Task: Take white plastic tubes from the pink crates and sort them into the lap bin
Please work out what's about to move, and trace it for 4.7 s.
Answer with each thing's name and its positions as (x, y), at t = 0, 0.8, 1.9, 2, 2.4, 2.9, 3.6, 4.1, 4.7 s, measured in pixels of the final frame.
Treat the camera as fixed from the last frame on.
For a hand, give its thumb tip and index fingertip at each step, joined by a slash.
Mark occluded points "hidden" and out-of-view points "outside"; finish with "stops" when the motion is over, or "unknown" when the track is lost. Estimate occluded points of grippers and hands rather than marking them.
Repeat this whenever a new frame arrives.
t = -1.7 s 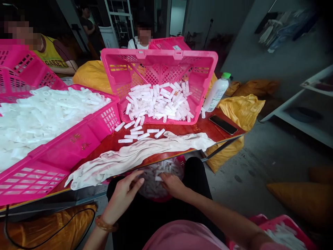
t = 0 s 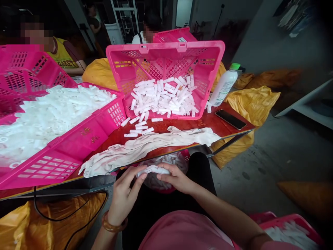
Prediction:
white plastic tube: (148, 131) (148, 131) (149, 130) (151, 129) (168, 128) (168, 153) (159, 169) (157, 173) (156, 165)
left hand: (144, 175)/(148, 168) (147, 168)/(146, 181) (49, 131)/(44, 135) (55, 130)/(50, 133) (50, 134)/(46, 138) unknown
right hand: (157, 177)/(153, 173) (158, 174)/(152, 168) (151, 133)/(149, 131) (152, 132)/(150, 129) (165, 130)/(166, 129) (164, 158)/(163, 158) (157, 175)/(157, 170) (154, 179)/(155, 178) (161, 167)/(157, 164)

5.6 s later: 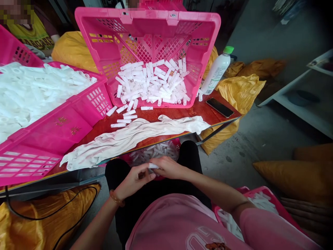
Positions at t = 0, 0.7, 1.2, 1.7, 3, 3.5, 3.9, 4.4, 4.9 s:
white plastic tube: (147, 108) (143, 110) (159, 125) (151, 156) hidden hidden hidden hidden hidden
translucent plastic tube sleeve: hidden hidden outside (135, 158) hidden hidden hidden hidden hidden
white plastic tube: hidden hidden (117, 127) (117, 127) (117, 127) (115, 127) (147, 147) (148, 164) (148, 165)
translucent plastic tube sleeve: hidden hidden hidden hidden hidden hidden outside (137, 164) (143, 163)
left hand: (155, 175)/(156, 172) outside outside (133, 162)/(136, 155) (101, 165)/(107, 157) outside outside (140, 167)/(142, 161) (136, 166)/(138, 172)
right hand: (152, 169)/(151, 167) (143, 110)/(142, 110) (154, 127)/(157, 123) (144, 164)/(142, 162) (150, 169)/(144, 159) (117, 126)/(115, 125) (141, 153)/(141, 153) (149, 168)/(146, 168) (144, 173)/(143, 172)

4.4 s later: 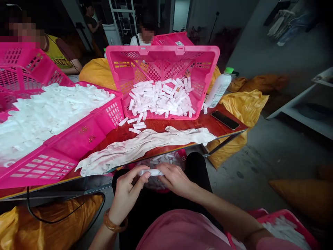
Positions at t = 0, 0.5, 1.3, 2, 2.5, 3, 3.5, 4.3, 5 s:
white plastic tube: (157, 172) (157, 173) (161, 185) hidden hidden hidden hidden hidden hidden
translucent plastic tube sleeve: (147, 172) (153, 171) (157, 182) hidden hidden hidden hidden hidden hidden
white plastic tube: hidden hidden hidden hidden hidden (173, 127) (157, 161) (159, 167) (162, 183)
translucent plastic tube sleeve: hidden hidden hidden hidden hidden hidden (145, 158) (154, 167) (157, 180)
left hand: (150, 174)/(151, 169) (146, 173)/(148, 180) (153, 184)/(155, 184) (146, 173)/(147, 164) (6, 138)/(14, 135) (43, 122)/(38, 123) (139, 162)/(140, 156) (150, 169)/(150, 180) (152, 182)/(155, 182)
right hand: (158, 177)/(155, 176) (153, 181)/(152, 181) (158, 181)/(160, 184) (170, 177)/(166, 171) (167, 117)/(164, 119) (174, 118)/(173, 125) (152, 170)/(155, 171) (157, 171)/(154, 168) (159, 178)/(158, 181)

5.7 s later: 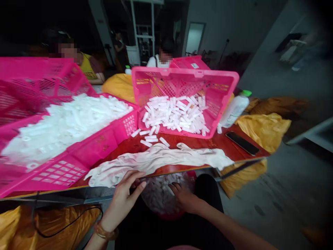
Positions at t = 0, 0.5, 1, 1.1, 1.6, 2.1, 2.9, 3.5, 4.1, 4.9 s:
white plastic tube: (164, 142) (177, 150) (195, 162) (191, 175) (169, 182) (169, 191) (170, 195) (174, 207) hidden hidden
translucent plastic tube sleeve: hidden hidden hidden hidden (138, 170) (165, 191) (167, 192) (170, 202) hidden hidden
white plastic tube: hidden hidden hidden hidden hidden (148, 143) (148, 143) (148, 143) (148, 143) (171, 167)
left hand: (146, 184)/(149, 176) (56, 144)/(58, 143) unknown
right hand: (174, 202)/(167, 191) (172, 143)/(168, 144) (191, 152)/(187, 154) (189, 167)/(184, 169) (166, 190)/(163, 189) (168, 196)/(164, 191) (168, 203)/(165, 200) (171, 203)/(167, 207) (169, 181)/(166, 179) (174, 170)/(170, 170)

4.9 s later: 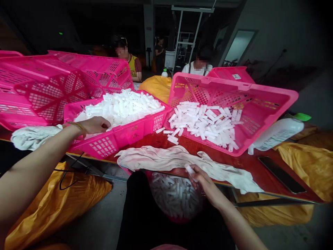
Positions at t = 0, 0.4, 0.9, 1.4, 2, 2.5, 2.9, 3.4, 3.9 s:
white plastic tube: (190, 170) (196, 187) (189, 191) (187, 193) (183, 200) (183, 210) (182, 221) (179, 213) hidden
translucent plastic tube sleeve: hidden (107, 124) (170, 182) (184, 188) (180, 195) (180, 203) (179, 213) (177, 207) hidden
left hand: (106, 127)/(108, 131) (111, 124)/(107, 125) (175, 185)/(172, 179) (176, 187)/(178, 184) (177, 196)/(175, 205) (179, 204)/(180, 206) (178, 211)/(176, 214) (178, 214)/(179, 215) (172, 196)/(174, 192)
right hand: (193, 174)/(189, 172) (199, 191)/(194, 189) (186, 196)/(183, 194) (183, 200)/(180, 199) (183, 210)/(181, 209) (182, 207)/(183, 209) (181, 213)/(177, 215) (180, 221)/(177, 219) (196, 196)/(195, 193)

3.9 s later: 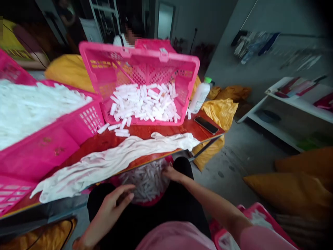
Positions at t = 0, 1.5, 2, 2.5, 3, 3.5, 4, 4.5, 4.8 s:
white plastic tube: (122, 135) (156, 176) (130, 169) (142, 182) (143, 187) (139, 182) (148, 181) hidden hidden
translucent plastic tube sleeve: hidden hidden (104, 174) (117, 188) (135, 188) (134, 182) (145, 180) hidden hidden
right hand: (160, 174)/(158, 172) (159, 175)/(152, 177) (125, 178)/(122, 166) (138, 189)/(137, 188) (139, 196)/(136, 192) (144, 185)/(138, 178) (149, 185)/(144, 181) (154, 177)/(154, 175) (131, 157)/(125, 156)

